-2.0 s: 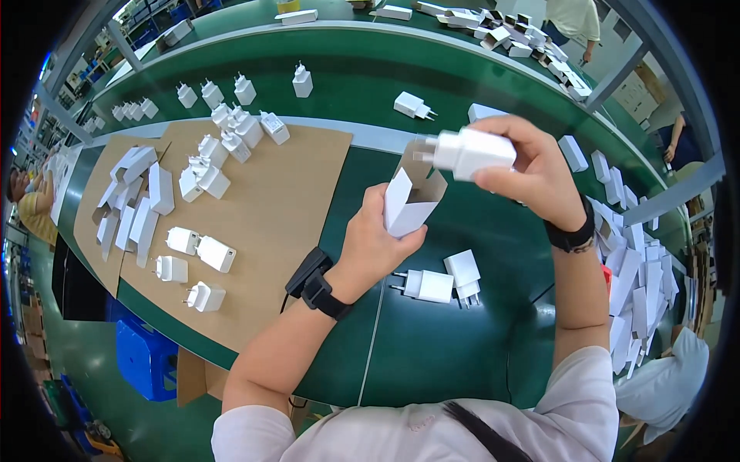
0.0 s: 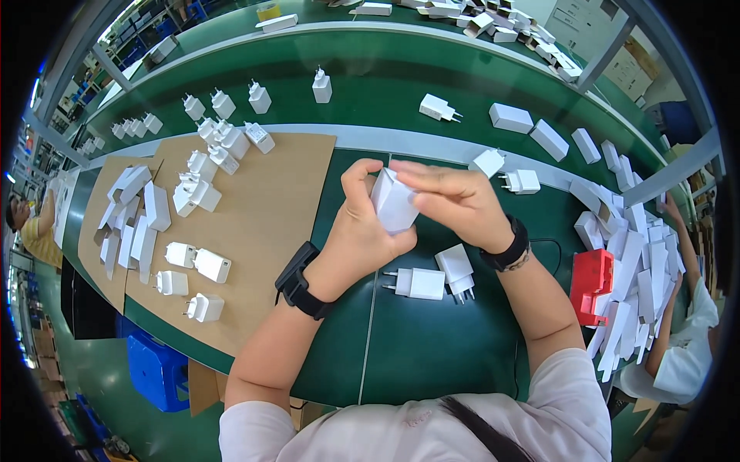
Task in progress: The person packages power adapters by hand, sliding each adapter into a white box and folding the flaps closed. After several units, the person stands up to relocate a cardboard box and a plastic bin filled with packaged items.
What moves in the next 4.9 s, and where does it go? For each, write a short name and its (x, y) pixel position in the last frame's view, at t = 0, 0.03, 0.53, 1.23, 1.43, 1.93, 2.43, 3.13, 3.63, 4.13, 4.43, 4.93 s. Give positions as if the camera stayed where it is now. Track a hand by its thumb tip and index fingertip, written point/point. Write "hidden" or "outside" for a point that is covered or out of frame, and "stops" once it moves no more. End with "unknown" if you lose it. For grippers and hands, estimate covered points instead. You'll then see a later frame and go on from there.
small white box: (394, 201) (395, 202) (475, 106) (543, 117) stops
white power adapter: (436, 109) (436, 109) (436, 109) (458, 87) (460, 79) (397, 132) (451, 205) hidden hidden hidden hidden hidden
small white box: (157, 206) (157, 206) (157, 206) (157, 206) (157, 206) (168, 217) (385, 241) (404, 212) (412, 227) (412, 225) (405, 222) (399, 218)
left hand: (410, 227)/(378, 164) (409, 227)/(378, 165) (398, 207)/(367, 164) (177, 215)/(172, 202) (139, 214)/(125, 209) (170, 245)/(148, 199) (387, 272)/(369, 222) (410, 227)/(377, 159) (416, 244)/(392, 184) (413, 250)/(389, 186) (409, 239)/(378, 182) (401, 239)/(378, 182)
right hand: (420, 203)/(402, 179) (419, 205)/(401, 181) (495, 94)/(493, 84) (477, 69)/(473, 44) (490, 54)/(483, 33) (507, 93)/(468, 64) (463, 213)/(455, 169) (450, 193)/(442, 145) (428, 212)/(419, 190) (434, 195)/(418, 181) (429, 220)/(410, 192) (424, 203)/(404, 189)

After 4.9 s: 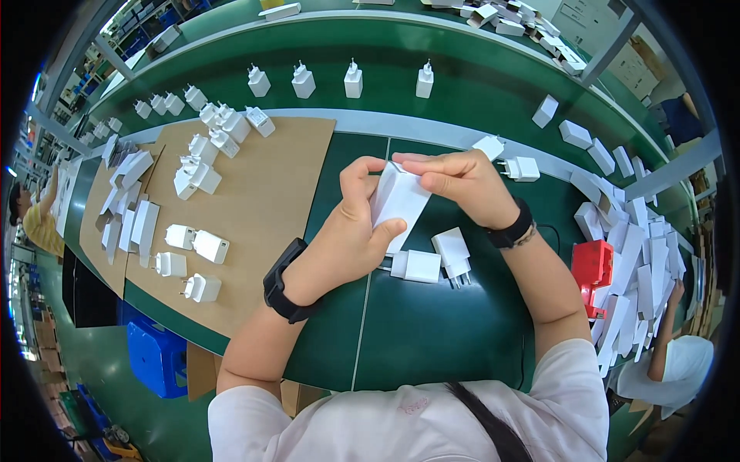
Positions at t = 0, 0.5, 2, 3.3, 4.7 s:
small white box: (399, 203) (400, 209) (558, 119) stops
white power adapter: (424, 81) (424, 81) hidden (595, 170) hidden
small white box: hidden hidden hidden (608, 179) (512, 106)
left hand: (400, 223)/(377, 165) (398, 226)/(371, 160) (421, 246)/(427, 209) (585, 153)/(558, 129) (434, 179)/(403, 120)
right hand: (423, 186)/(403, 172) (429, 195)/(406, 170) (462, 83)/(458, 78) (622, 164)/(595, 139) (513, 94)/(519, 83)

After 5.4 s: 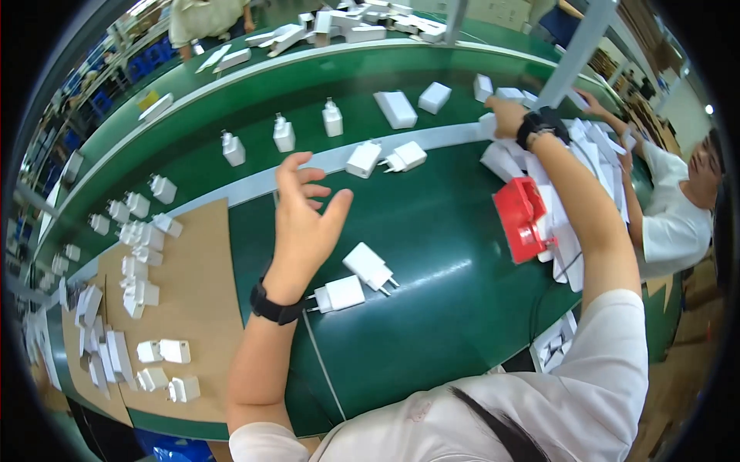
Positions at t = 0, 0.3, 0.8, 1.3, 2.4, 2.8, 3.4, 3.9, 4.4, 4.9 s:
white power adapter: (332, 119) (332, 119) (346, 109) (312, 130) hidden hidden hidden hidden hidden hidden
small white box: (489, 125) (325, 238) (272, 181) (278, 179) (352, 110) (365, 100) stops
white power adapter: (283, 134) (283, 134) (283, 134) (283, 134) (283, 134) (283, 134) (283, 134) (349, 105) (302, 161) (293, 93)
small white box: hidden hidden hidden hidden hidden hidden (333, 168) (298, 174) (271, 174) (280, 168)
left hand: (346, 193)/(305, 156) (321, 201)/(344, 170) (307, 198)/(275, 172) (305, 203)/(273, 165) (318, 202)/(295, 175) (316, 193)/(298, 169) (305, 166)/(343, 169) (305, 182)/(285, 170) (266, 172)/(289, 159) (298, 188)/(239, 148)
right hand: (492, 132)/(482, 104) (359, 208)/(324, 197) (345, 120)/(352, 101) (333, 138)/(318, 122) (371, 92)/(390, 75) (475, 128)/(486, 114) (354, 235)/(311, 222) (354, 109)/(351, 103) (297, 138)/(281, 162) (310, 78)/(301, 78)

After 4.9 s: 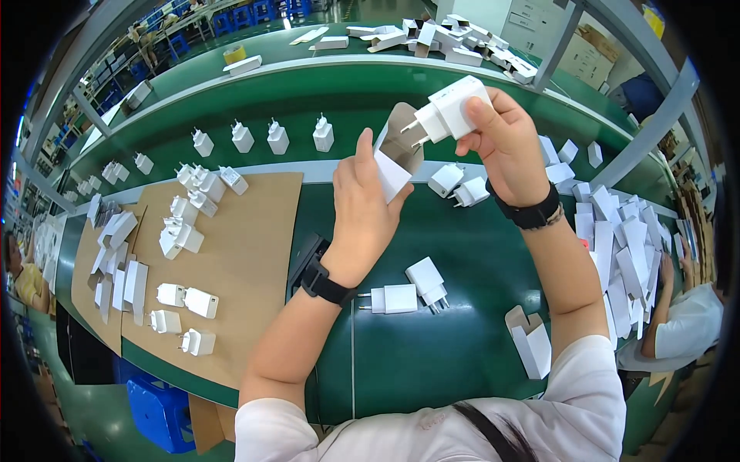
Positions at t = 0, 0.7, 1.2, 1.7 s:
white power adapter: (453, 110) (407, 140) hidden hidden
small white box: (393, 166) (386, 168) (431, 125) (485, 141)
left hand: (405, 190)/(371, 134) (400, 182)/(356, 134) (423, 195)/(363, 137) (411, 207)/(392, 167)
right hand: (470, 103)/(453, 97) (419, 147)/(430, 132) (444, 123)/(450, 101) (529, 149)/(526, 133)

